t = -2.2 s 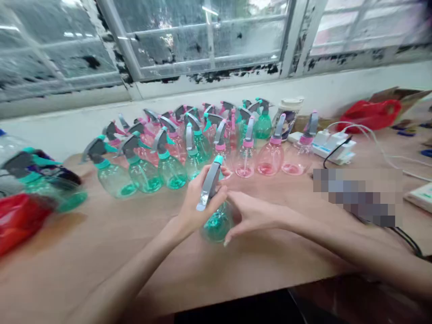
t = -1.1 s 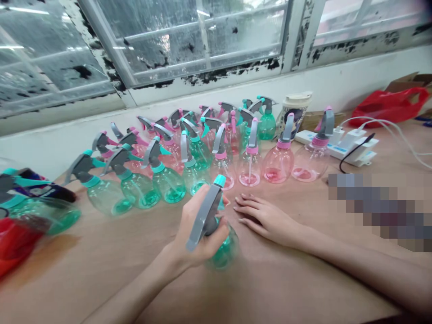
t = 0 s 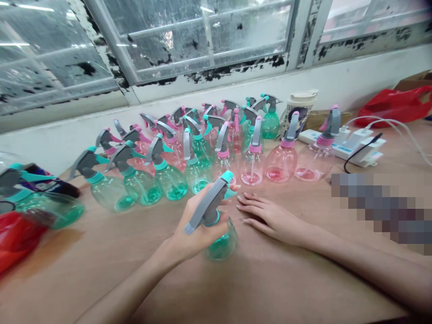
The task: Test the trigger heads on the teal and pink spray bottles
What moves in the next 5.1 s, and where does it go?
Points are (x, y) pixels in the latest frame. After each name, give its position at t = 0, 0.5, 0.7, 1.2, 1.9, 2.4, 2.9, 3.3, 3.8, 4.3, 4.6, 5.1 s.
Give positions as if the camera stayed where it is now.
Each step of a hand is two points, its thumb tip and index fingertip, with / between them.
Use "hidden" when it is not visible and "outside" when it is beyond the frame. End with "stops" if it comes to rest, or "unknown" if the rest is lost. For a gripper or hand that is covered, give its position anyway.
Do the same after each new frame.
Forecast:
left hand: (226, 213)/(235, 191) (225, 215)/(232, 195) (228, 214)/(234, 191) (228, 214)/(236, 189) (227, 216)/(232, 200) (228, 215)/(233, 193) (225, 218)/(237, 201) (229, 216)/(237, 191) (229, 215)/(234, 197) (230, 217)/(235, 195) (229, 215)/(233, 195) (229, 215)/(235, 191)

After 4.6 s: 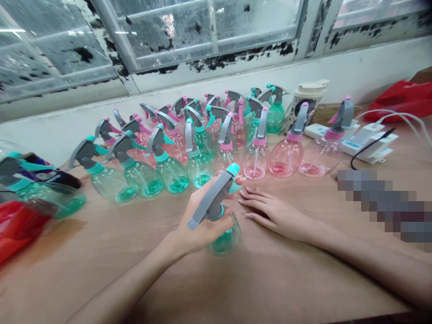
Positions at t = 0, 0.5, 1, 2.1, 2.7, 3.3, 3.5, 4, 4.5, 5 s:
teal spray bottle with grey trigger head: (220, 219) (219, 217) (220, 217) (132, 243) (68, 211) (82, 199) (79, 188) stops
teal spray bottle with grey trigger head: (107, 177) (107, 177) (107, 177) (107, 177) (107, 177) (110, 193) (105, 196) (100, 249) (167, 284) (213, 244)
left hand: (231, 209)/(235, 188) (231, 208)/(238, 185) (237, 210)/(233, 185) (137, 264)/(127, 230) (78, 218)/(57, 207) (86, 203)/(67, 194) (86, 200)/(69, 191) (60, 253)/(69, 236) (183, 253)/(179, 218) (222, 224)/(228, 208)
right hand: (249, 216)/(237, 202) (249, 216)/(237, 201) (249, 216)/(238, 202) (237, 230)/(234, 220) (100, 206)/(105, 186) (97, 192)/(108, 177) (93, 198)/(106, 181) (87, 265)/(107, 230) (157, 317)/(167, 262) (250, 209)/(243, 202)

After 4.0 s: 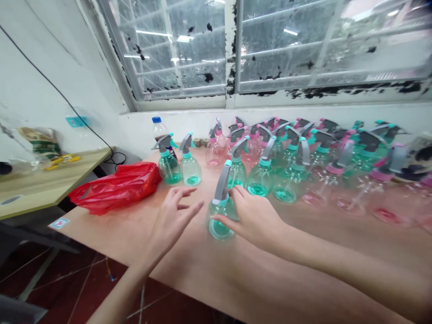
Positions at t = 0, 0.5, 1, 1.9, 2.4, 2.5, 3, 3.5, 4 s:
teal spray bottle with grey trigger head: (221, 209) (311, 258) (356, 245) (342, 221) (343, 219) (342, 218) (342, 219) (343, 220) (339, 220)
left hand: (201, 199)/(197, 191) (341, 237)/(325, 208) (369, 230)/(375, 218) (352, 209)/(357, 205) (355, 210)/(363, 205) (355, 211)/(367, 202) (356, 213)/(371, 197) (356, 214)/(366, 211) (353, 217)/(359, 204)
right hand: (215, 216)/(224, 197) (303, 281)/(298, 241) (352, 235)/(338, 224) (348, 237)/(331, 222) stops

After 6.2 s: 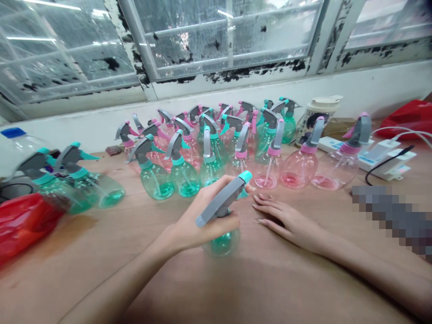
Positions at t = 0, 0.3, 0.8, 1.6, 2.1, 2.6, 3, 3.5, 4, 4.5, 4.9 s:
teal spray bottle with grey trigger head: (223, 221) (225, 224) (229, 224) (230, 220) (230, 220) (230, 220) (230, 221) (231, 222) (200, 229) (109, 231) (121, 199)
left hand: (234, 219)/(247, 198) (237, 216)/(250, 199) (239, 217)/(248, 206) (242, 214)/(256, 187) (249, 211)/(252, 199) (250, 212)/(253, 187) (247, 211)/(245, 192) (242, 226)/(231, 177) (211, 250)/(201, 220) (120, 239)/(106, 219) (132, 205)/(111, 195)

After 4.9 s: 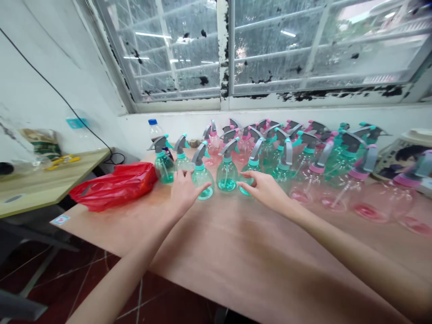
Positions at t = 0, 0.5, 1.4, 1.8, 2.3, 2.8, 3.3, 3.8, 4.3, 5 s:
teal spray bottle with grey trigger head: (202, 176) (205, 169) (204, 161) stops
teal spray bottle with grey trigger head: (227, 169) (226, 170) (223, 176) (235, 209) (294, 227) (314, 217) (313, 216) (312, 216) stops
left hand: (210, 182)/(194, 171) (213, 172)/(197, 164) (203, 193)/(190, 179) (244, 203)/(232, 177) (321, 208)/(323, 191) (332, 204)/(344, 192) (330, 207)/(339, 195) (333, 202)/(338, 195) (335, 204)/(338, 193) (330, 211)/(341, 192)
right hand: (240, 183)/(239, 177) (223, 169)/(229, 158) (216, 178)/(225, 167) (230, 220)/(231, 195) (306, 256)/(294, 214) (313, 226)/(302, 213) (311, 225)/(301, 210) (316, 225)/(302, 212) stops

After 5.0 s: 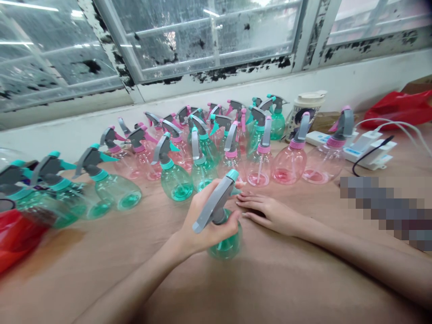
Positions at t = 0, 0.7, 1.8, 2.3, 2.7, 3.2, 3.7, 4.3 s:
left hand: (235, 212)/(239, 188) (231, 208)/(234, 204) (231, 210)/(238, 189) (230, 209)/(234, 197) (230, 207)/(236, 185) (232, 206)/(237, 184) (230, 205)/(230, 202) (230, 209)/(235, 188)

